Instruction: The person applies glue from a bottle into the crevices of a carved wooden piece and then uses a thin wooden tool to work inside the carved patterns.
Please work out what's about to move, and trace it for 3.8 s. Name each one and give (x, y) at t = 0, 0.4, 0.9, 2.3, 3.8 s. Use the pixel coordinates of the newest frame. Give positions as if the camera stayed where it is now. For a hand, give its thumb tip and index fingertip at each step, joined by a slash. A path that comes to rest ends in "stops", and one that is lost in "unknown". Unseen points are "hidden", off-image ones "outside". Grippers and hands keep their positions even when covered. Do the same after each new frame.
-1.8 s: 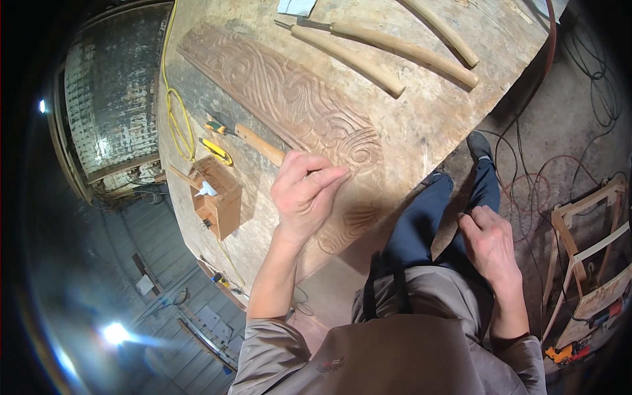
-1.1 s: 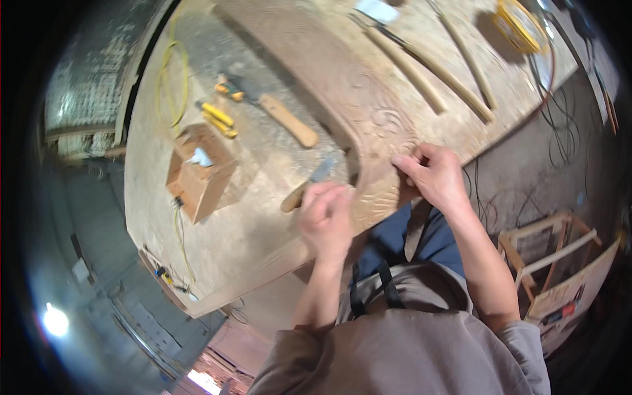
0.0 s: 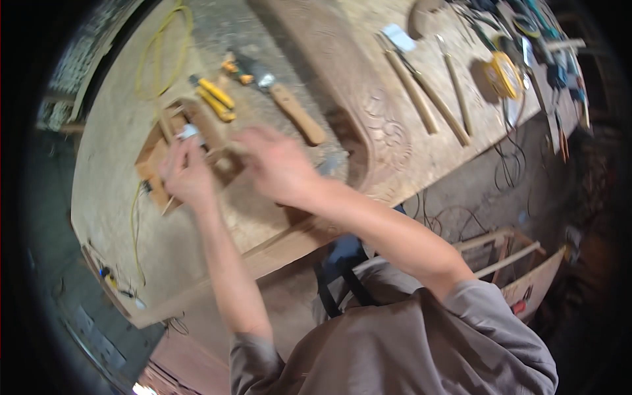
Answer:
white plastic glue bottle: (189, 132) (180, 132) (263, 193) (466, 179) (430, 169)
left hand: (194, 139)/(189, 135) (185, 139)/(180, 135) (251, 203)/(246, 193) (415, 188)/(415, 188) (427, 190)/(426, 191)
right hand: (254, 158)/(237, 132) (194, 149)/(191, 128) (252, 219)/(245, 178) (456, 194)/(450, 168) (426, 172)/(420, 156)

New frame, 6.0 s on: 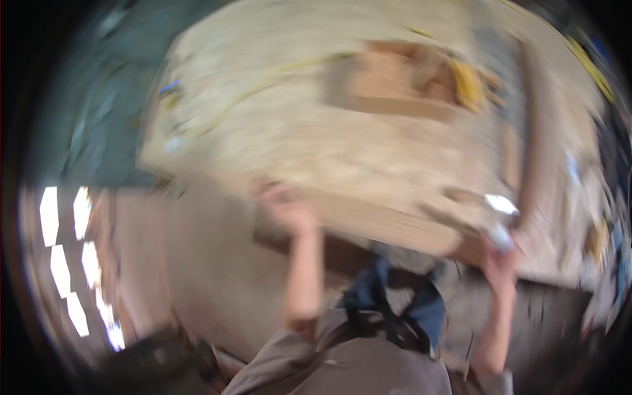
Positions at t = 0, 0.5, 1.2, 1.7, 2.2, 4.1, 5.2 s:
white plastic glue bottle: (501, 237) (443, 273) (455, 347) stops
carved L-shaped wooden piece: (533, 193) (501, 249) (514, 264) (513, 272) stops
left hand: (276, 194)/(271, 189) (257, 178)/(254, 174) (465, 263)/(466, 260) (462, 267)/(463, 266) (462, 268)/(464, 268) (470, 292)/(475, 299) (472, 288)/(486, 269)
right hand: (480, 238)/(485, 236) (440, 279)/(454, 285) (450, 345)/(454, 343) (446, 349)/(449, 347) (443, 348)/(447, 345) (443, 346)/(448, 344) (448, 345)/(451, 343)

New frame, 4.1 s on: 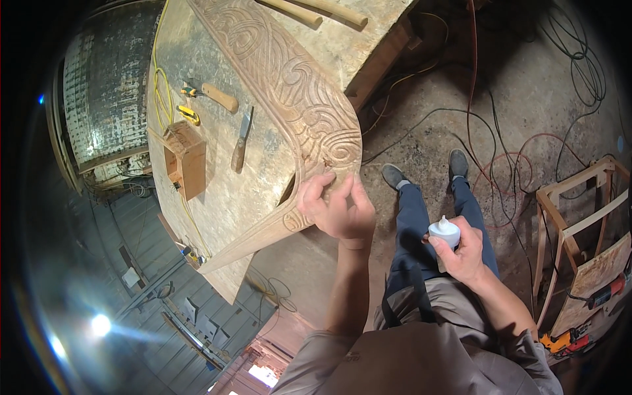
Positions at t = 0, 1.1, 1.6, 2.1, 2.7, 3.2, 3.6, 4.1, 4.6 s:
white plastic glue bottle: (444, 233) (446, 229) (453, 229) (435, 222) (389, 196) (386, 195) (406, 205) (423, 216) (394, 230)
left hand: (349, 174)/(351, 179) (349, 168)/(295, 159) (343, 168)/(282, 155) (348, 167)/(285, 154) (373, 189)/(298, 157) (370, 189)/(296, 159) (366, 202)/(296, 169) (199, 188)/(196, 186) (194, 162)/(193, 161)
right hand: (429, 238)/(439, 229) (433, 233)/(441, 225) (439, 233)/(447, 227) (425, 228)/(429, 216) (382, 202)/(380, 187) (380, 201)/(378, 186) (400, 213)/(403, 197) (418, 223)/(420, 210) (385, 235)/(392, 221)

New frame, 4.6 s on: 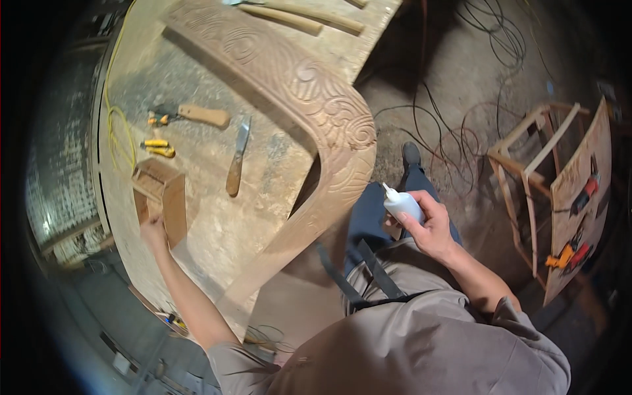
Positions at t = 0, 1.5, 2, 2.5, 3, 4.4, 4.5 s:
white plastic glue bottle: (402, 205) (436, 200) (433, 200) (434, 201) (431, 198) (390, 178) (389, 178)
carved L-shaped wooden piece: (334, 107) (334, 107) (334, 107) (334, 107) (323, 116) stops
left hand: (159, 218)/(156, 218) (338, 162)/(349, 154) (339, 161)/(348, 153) (331, 166)/(336, 155) (338, 157)/(276, 144) (361, 185)/(327, 174) (366, 183)/(327, 175)
right hand: (397, 213)/(397, 199) (421, 213)/(420, 204) (417, 214)/(417, 205) (419, 213)/(419, 204) (416, 213)/(415, 202) (375, 188)/(371, 178) (375, 188)/(370, 178)

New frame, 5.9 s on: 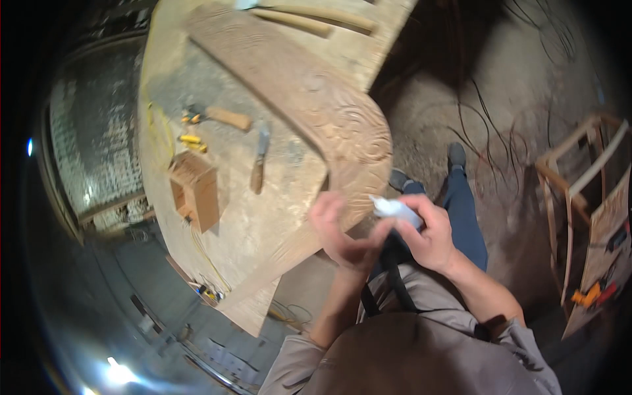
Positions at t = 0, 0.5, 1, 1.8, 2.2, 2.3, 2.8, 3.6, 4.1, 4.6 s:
white plastic glue bottle: (397, 210) (346, 258) (322, 261) (193, 168) (184, 173) stops
carved L-shaped wooden piece: (346, 117) (346, 117) (346, 117) (346, 117) (346, 117) (346, 117) (330, 98) (321, 104) (309, 94) (291, 93)
left hand: (388, 214)/(347, 200) (355, 260)/(342, 248) (325, 261)/(310, 250) (188, 166)/(190, 177) (238, 176)/(240, 175) (304, 173)/(298, 166) (356, 170)/(342, 163) (387, 174)/(356, 166) (383, 163)/(348, 146) (375, 153)/(340, 130)
right hand: (397, 220)/(397, 203) (358, 263)/(351, 247) (352, 265)/(345, 247) (431, 175)/(428, 168) (450, 183)/(454, 181) (450, 199)/(455, 200) (450, 167)/(450, 162) (368, 9)/outside (368, 13)/(362, 2) (375, 18)/(364, 3)

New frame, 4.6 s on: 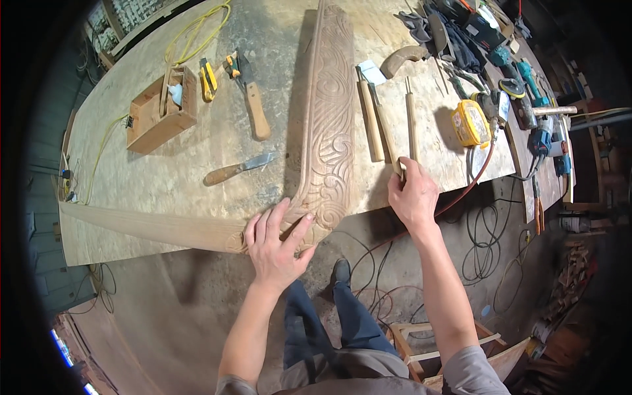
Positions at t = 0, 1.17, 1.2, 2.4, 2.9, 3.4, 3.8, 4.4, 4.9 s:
thin wooden-handled carving chisel: (412, 120) (415, 175) (398, 196) (321, 271) (291, 272) (295, 262) (291, 258) (299, 257) (307, 255)
long wooden-handled carving chisel: (387, 133) (384, 151) stops
left hand: (308, 246)/(310, 215) (305, 246)/(305, 217) (305, 247)/(305, 218) (307, 244)/(318, 225) stops
right hand: (398, 174)/(403, 160) (424, 187)/(425, 175) (415, 212)/(415, 196) (352, 310)/(354, 296) (319, 267)/(325, 254) (314, 270)/(318, 256) (312, 266)/(317, 253) (319, 265)/(319, 254) (325, 263)/(325, 253)

